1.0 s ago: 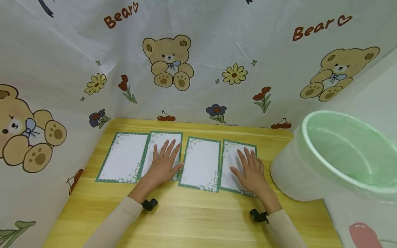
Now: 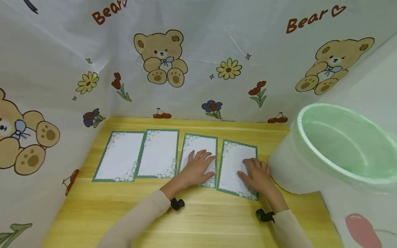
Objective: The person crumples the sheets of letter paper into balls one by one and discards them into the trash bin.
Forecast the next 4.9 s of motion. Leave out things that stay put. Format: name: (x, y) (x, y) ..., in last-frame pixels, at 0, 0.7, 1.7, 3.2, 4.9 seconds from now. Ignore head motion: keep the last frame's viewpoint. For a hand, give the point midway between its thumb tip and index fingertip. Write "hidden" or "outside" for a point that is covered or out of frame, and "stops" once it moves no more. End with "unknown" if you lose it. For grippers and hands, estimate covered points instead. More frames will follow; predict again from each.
green-bordered letter paper: (238, 169) (239, 177) (239, 176) (233, 160) (223, 167)
left hand: (218, 165) (232, 171) (232, 174) (220, 145) (212, 151)
right hand: (244, 167) (252, 179) (252, 183) (258, 153) (245, 158)

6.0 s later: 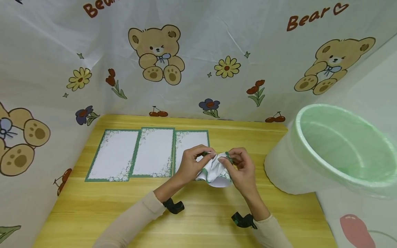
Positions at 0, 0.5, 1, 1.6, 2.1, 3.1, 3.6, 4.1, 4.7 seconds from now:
green-bordered letter paper: (216, 170) (211, 165) (211, 164) (216, 166) (222, 157) (220, 165) (220, 158) (218, 161) (219, 163)
left hand: (217, 155) (213, 150) (212, 148) (217, 153) (212, 145) (219, 160) (214, 153) (216, 155) (219, 160)
right hand: (227, 157) (216, 162) (211, 165) (222, 165) (231, 159) (225, 163) (231, 156) (224, 160) (226, 163)

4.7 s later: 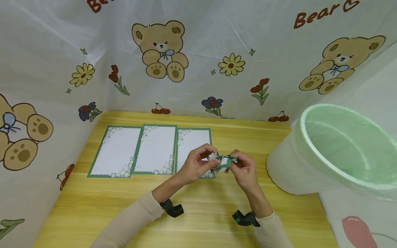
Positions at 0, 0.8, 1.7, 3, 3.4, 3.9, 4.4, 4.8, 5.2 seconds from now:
green-bordered letter paper: (222, 162) (219, 160) (215, 160) (215, 161) (215, 161) (217, 160) (217, 162) (218, 164) (219, 175)
left hand: (221, 159) (221, 159) (218, 160) (216, 153) (217, 161) (215, 162) (217, 166) (215, 166) (216, 174)
right hand: (229, 162) (226, 161) (220, 164) (219, 164) (219, 164) (220, 164) (220, 166) (223, 166) (229, 176)

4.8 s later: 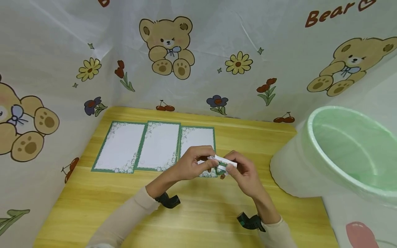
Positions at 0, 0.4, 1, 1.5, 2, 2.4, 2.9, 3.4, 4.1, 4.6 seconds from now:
green-bordered letter paper: (223, 164) (224, 175) (215, 164) (220, 166) (221, 173) (219, 172) (216, 171) (216, 171) (218, 161) (218, 157)
left hand: (219, 166) (220, 173) (218, 165) (218, 161) (220, 176) (222, 178) (220, 179) (220, 176) (220, 161) (219, 159)
right hand: (228, 166) (233, 176) (220, 169) (227, 169) (226, 176) (224, 177) (222, 177) (222, 177) (222, 168) (221, 166)

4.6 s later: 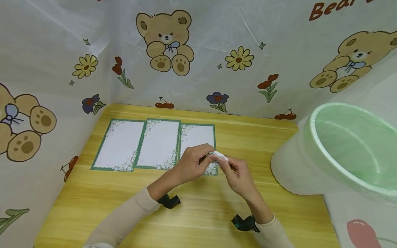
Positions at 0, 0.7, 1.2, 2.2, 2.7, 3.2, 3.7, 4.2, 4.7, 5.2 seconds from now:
green-bordered letter paper: (218, 156) (217, 165) (217, 163) (224, 166) (230, 164) (238, 161) (259, 150) (296, 121) (316, 116) (310, 119)
light green trash bin: (337, 154) (337, 154) (337, 154) (337, 154) (337, 154) (336, 153) (335, 153) (327, 150) (322, 149) (321, 148)
left hand: (219, 159) (216, 163) (215, 166) (222, 168) (227, 164) (234, 162) (257, 150) (295, 123) (317, 118) (317, 122)
right hand: (221, 165) (220, 175) (223, 173) (252, 171) (387, 167) unknown

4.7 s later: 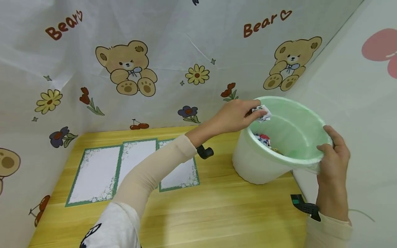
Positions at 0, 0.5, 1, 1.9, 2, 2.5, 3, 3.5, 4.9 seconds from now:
green-bordered letter paper: (178, 166) (178, 166) (178, 166) (178, 166) (178, 166) (177, 162) (183, 167) (182, 169) (187, 168)
left hand: (262, 115) (264, 118) (243, 119) (178, 158) (175, 159) (170, 166) (177, 168) (177, 171) (174, 155)
right hand: (328, 136) (327, 136) (330, 135) (202, 161) (197, 162) (189, 161) (197, 166) (197, 168) (206, 156)

